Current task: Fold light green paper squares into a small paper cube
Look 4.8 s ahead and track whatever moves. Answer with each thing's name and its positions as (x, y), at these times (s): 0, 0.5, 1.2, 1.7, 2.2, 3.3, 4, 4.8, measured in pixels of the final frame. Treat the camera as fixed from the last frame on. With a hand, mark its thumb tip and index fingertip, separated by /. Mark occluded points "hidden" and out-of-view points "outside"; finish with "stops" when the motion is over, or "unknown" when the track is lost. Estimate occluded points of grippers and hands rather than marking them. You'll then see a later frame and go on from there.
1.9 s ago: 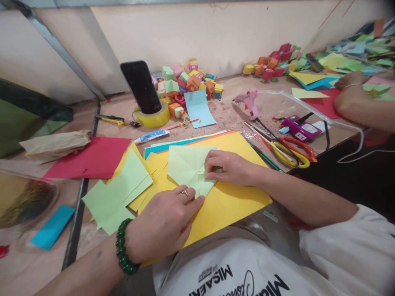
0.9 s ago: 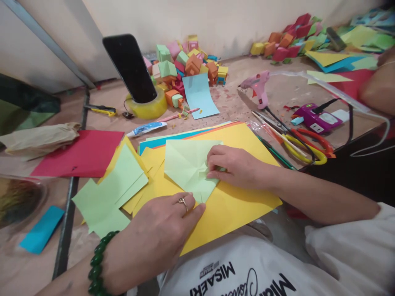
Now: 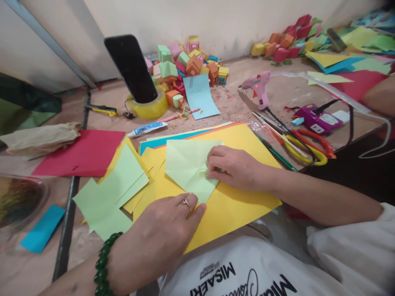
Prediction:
light green folded paper: (191, 166) (192, 166) (196, 166) (193, 165) (201, 166) (203, 172) stops
left hand: (184, 218)/(198, 217) (188, 219)/(203, 215) (188, 224)/(197, 222) (192, 202)/(197, 205) (194, 199)/(197, 200) (202, 224)/(210, 214) (200, 226)/(212, 212) (198, 226)/(211, 213)
right hand: (208, 172)/(215, 175) (208, 183)/(205, 168) (237, 158)/(220, 153) (219, 185)/(208, 184) (220, 193)/(220, 196) (210, 181)/(220, 178) (211, 188)/(210, 171) (220, 181)/(216, 148)

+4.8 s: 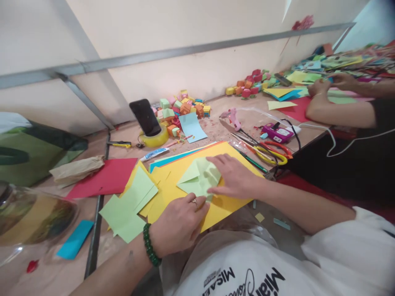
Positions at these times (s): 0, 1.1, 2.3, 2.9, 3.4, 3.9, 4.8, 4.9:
left hand: (198, 219)/(208, 210) (179, 195)/(189, 190) (190, 216)/(200, 217) (194, 214)/(205, 208) (194, 214)/(204, 210) (191, 218)/(207, 209) (195, 217)/(209, 204) (196, 217)/(209, 205)
right hand: (211, 185)/(206, 161) (218, 180)/(219, 185) (201, 182)/(205, 181) (203, 189)/(196, 166) (210, 181)/(201, 153) (215, 171)/(204, 152) (215, 186)/(213, 189) (214, 187)/(212, 189)

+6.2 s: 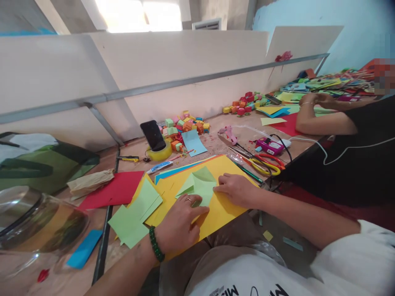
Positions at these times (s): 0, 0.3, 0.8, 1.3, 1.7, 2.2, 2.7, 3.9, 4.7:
light green folded paper: (199, 185) (195, 189) (196, 192) (179, 166) (169, 171) (172, 173) (172, 175) (172, 166) (169, 163)
left hand: (194, 225)/(210, 214) (203, 224)/(210, 215) (187, 188)/(183, 181) (175, 167)/(178, 170) (168, 169)/(170, 166) (167, 167)/(169, 164) (169, 168)/(168, 165) (173, 171)/(169, 160) (166, 166)/(167, 166)
right hand: (222, 190)/(216, 194) (205, 182)/(207, 185) (202, 189)/(202, 177) (181, 153)/(187, 151) (176, 150)/(176, 156) (173, 167)/(177, 168) (179, 157)/(173, 152) (175, 166)/(175, 160) (176, 159)/(185, 150)

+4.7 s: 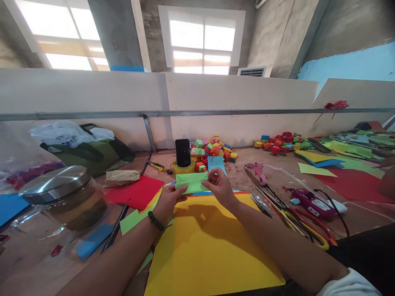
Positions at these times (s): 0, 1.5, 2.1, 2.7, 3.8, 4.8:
left hand: (190, 185)/(189, 184) (189, 184)/(182, 182) (190, 186)/(187, 184) (188, 183)/(186, 182) (186, 183)/(179, 179) (190, 187)/(189, 188)
right hand: (200, 182)/(210, 175) (197, 183)/(198, 185) (198, 184)/(205, 174) (199, 182)/(204, 184) (201, 181)/(207, 180) (199, 188)/(198, 185)

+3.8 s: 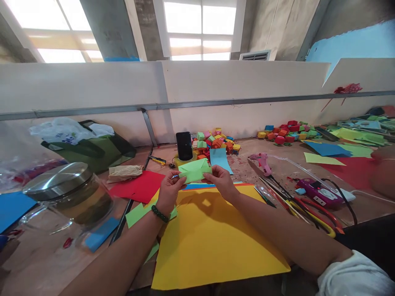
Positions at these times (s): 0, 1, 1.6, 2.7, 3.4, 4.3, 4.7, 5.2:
light green folded paper: (194, 171) (196, 177) (198, 178) stops
left hand: (189, 176)/(182, 172) (193, 180)/(192, 181) (193, 181)/(192, 180) (187, 176)/(188, 179) (192, 178)/(190, 184) (193, 183)/(189, 187) (193, 177)/(190, 184) (192, 177)/(190, 183)
right hand: (204, 173)/(210, 173) (202, 180)/(201, 177) (205, 179)/(202, 177) (213, 185)/(204, 186) (213, 185)/(203, 187) (215, 185)/(208, 187) (209, 184)/(199, 180) (204, 182)/(197, 172)

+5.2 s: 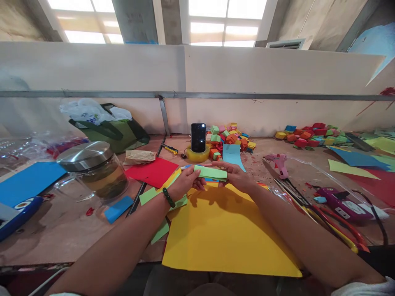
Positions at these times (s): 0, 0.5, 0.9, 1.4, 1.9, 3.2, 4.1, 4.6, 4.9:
left hand: (206, 168)/(202, 174) (206, 170)/(201, 173) (199, 167)/(203, 174) (199, 168)/(207, 174) (206, 172)/(208, 176) (205, 175)/(206, 181) stops
right hand: (217, 174)/(210, 164) (218, 175)/(211, 159) (217, 178)/(208, 163) (226, 181)/(220, 183) (227, 183)/(222, 184) (227, 182)/(222, 185) (218, 174)/(214, 168) (219, 175)/(216, 168) (221, 175)/(215, 169)

